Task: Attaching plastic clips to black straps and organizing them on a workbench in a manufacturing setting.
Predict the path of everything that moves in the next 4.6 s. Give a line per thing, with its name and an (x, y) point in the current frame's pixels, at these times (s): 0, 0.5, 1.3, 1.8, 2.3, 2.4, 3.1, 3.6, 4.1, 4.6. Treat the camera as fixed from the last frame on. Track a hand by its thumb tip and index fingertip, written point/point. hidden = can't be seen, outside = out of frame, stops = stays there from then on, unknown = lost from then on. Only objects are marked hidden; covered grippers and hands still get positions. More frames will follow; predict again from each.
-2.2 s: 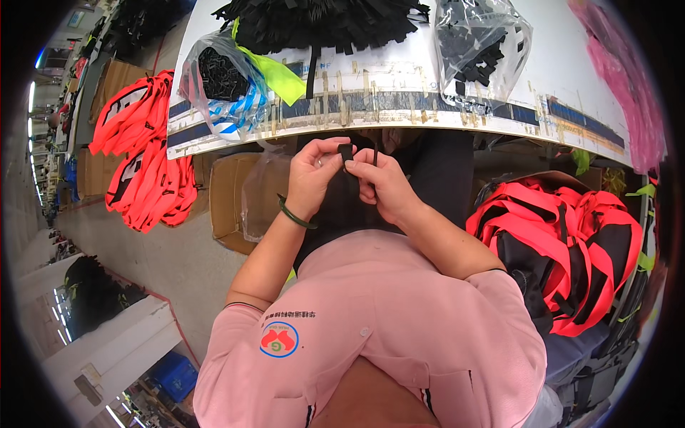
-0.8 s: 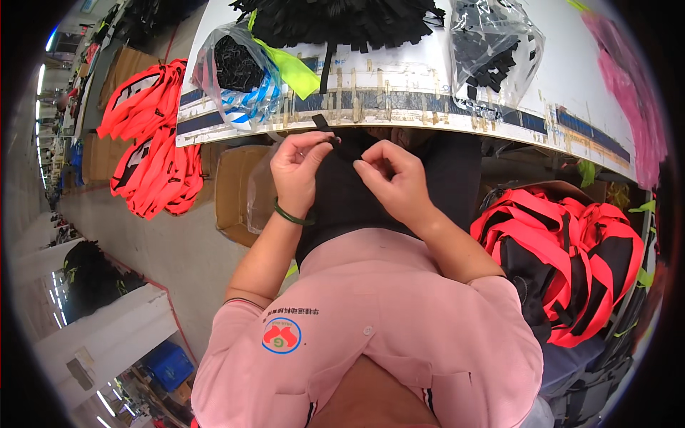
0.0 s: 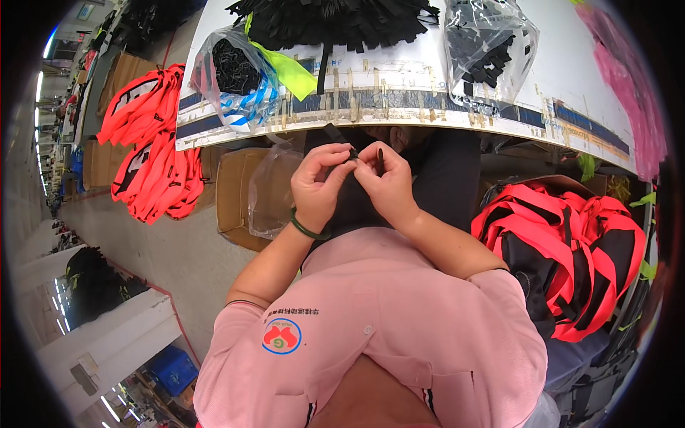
black webbing strap: (347, 148) (355, 165) (364, 169) (364, 175) (375, 171) (375, 169) (373, 171) (373, 163) (371, 169) (367, 170)
thin black pick tool: (380, 160) (386, 151) (406, 142) hidden hidden hidden hidden hidden hidden hidden
black plastic clip: hidden hidden hidden hidden hidden hidden (461, 82) (416, 120) (377, 164) (371, 168)
left hand: (349, 166)/(346, 156) (351, 182)/(350, 173) (347, 154)/(371, 159) (362, 168)/(361, 170) (370, 171)/(373, 174) (370, 172)/(370, 174) (370, 173)/(365, 175) (369, 164)/(366, 167) stops
right hand: (355, 162)/(361, 169) (360, 164)/(361, 166) (376, 148)/(375, 134) (473, 85)/(480, 88) (467, 96)/(476, 98) (466, 97)/(476, 98) (455, 92)/(463, 82) (431, 125)/(427, 113) (392, 166)/(381, 157) (381, 172)/(366, 160)

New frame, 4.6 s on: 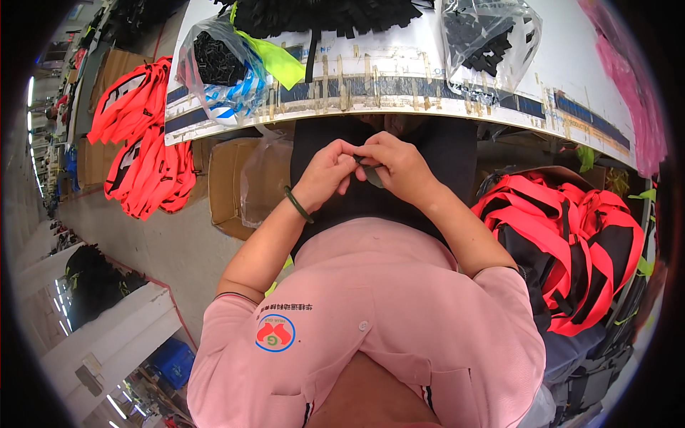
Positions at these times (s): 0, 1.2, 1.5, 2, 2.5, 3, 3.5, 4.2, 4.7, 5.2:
black webbing strap: (359, 162) (348, 144) (352, 143) (365, 195) (352, 156) (346, 158) (344, 166) (354, 164) (379, 129) (311, 137)
thin black pick tool: hidden (377, 214) (371, 213) (373, 191) (373, 168) (374, 146) (382, 143) (384, 147) (443, 79) (381, 76)
black plastic clip: (362, 159) (353, 136) (357, 135) (367, 183) (355, 153) (348, 155) hidden hidden hidden hidden
left hand: (357, 158)/(361, 158) (345, 144)/(345, 133) (346, 146)/(347, 136) (353, 207)/(354, 198) (352, 164)/(349, 162) (355, 164)/(343, 153) (344, 156)/(354, 159) (346, 157)/(360, 161) (343, 163)/(349, 179) (257, 156)/(295, 171)
right hand: (373, 163)/(357, 151) (357, 157)/(356, 153) (361, 146)/(360, 149) (372, 191)/(380, 187) (365, 158)/(364, 152) (361, 159)/(363, 153) (368, 150)/(371, 148) (372, 140)/(376, 149) (424, 91)/(421, 101) (357, 83)/(357, 88)

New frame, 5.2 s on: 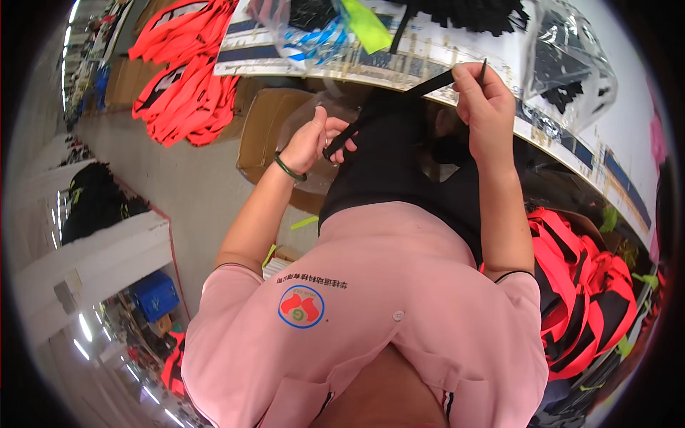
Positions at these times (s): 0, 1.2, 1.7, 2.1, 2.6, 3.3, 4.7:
thin black pick tool: (483, 73) (428, 140) (420, 140) hidden hidden hidden (440, 124)
black webbing strap: hidden hidden hidden outside (453, 89) (426, 102) (416, 127)
left hand: (319, 107)/(352, 134) outside outside (415, 1)/(418, 7) (385, 164)/(387, 163) (320, 23)/(318, 15) (410, 107)/(410, 95)
right hand: (459, 70)/(455, 74) (413, 147)/(412, 147) (406, 147)/(405, 150) (417, 135)/(414, 139) (477, 56)/(478, 62) (419, 122)/(425, 120) (422, 121)/(416, 126)

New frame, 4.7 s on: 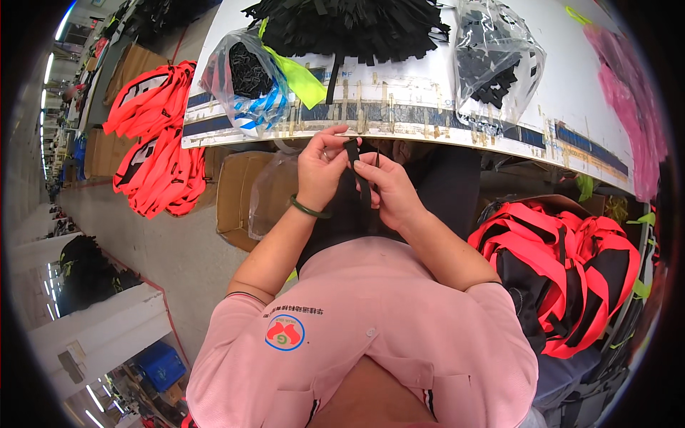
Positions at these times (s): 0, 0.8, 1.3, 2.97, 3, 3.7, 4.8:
thin black pick tool: (378, 160) (384, 168) hidden (411, 149) (411, 149) (405, 158) hidden
black webbing strap: (358, 169) (359, 165) (360, 162) (381, 174) (381, 174) (364, 199) (364, 177)
small black plastic slider buckle: (351, 143) (357, 152) (334, 132) hidden hidden hidden hidden
left hand: (350, 152)/(348, 141) (346, 150)/(354, 154) (331, 138)/(329, 134) (363, 204)/(364, 192) (363, 206)/(364, 194) (360, 178)/(379, 187) (359, 173)/(362, 187)
right hand: (360, 163)/(358, 168) (365, 166)/(365, 159) (395, 174)/(401, 174) (385, 149)/(387, 152) (385, 149)/(388, 152) (376, 164)/(369, 157) (489, 98)/(493, 93)

